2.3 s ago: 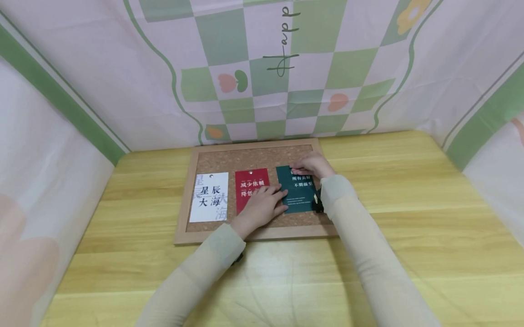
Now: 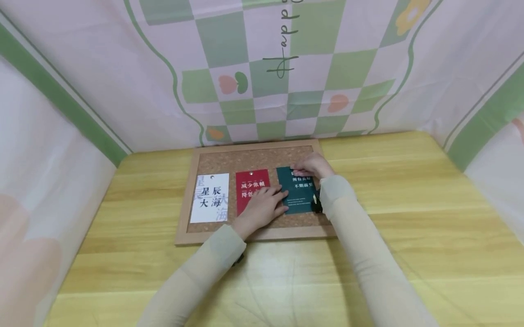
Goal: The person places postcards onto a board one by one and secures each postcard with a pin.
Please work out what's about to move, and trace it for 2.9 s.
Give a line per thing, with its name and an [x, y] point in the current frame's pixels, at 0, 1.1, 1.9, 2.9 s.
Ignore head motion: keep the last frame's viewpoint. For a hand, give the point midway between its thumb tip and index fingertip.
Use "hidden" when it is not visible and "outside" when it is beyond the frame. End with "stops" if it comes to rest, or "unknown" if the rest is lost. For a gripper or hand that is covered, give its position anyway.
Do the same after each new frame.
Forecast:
right hand: [304, 166] [304, 167] [304, 167] [312, 158]

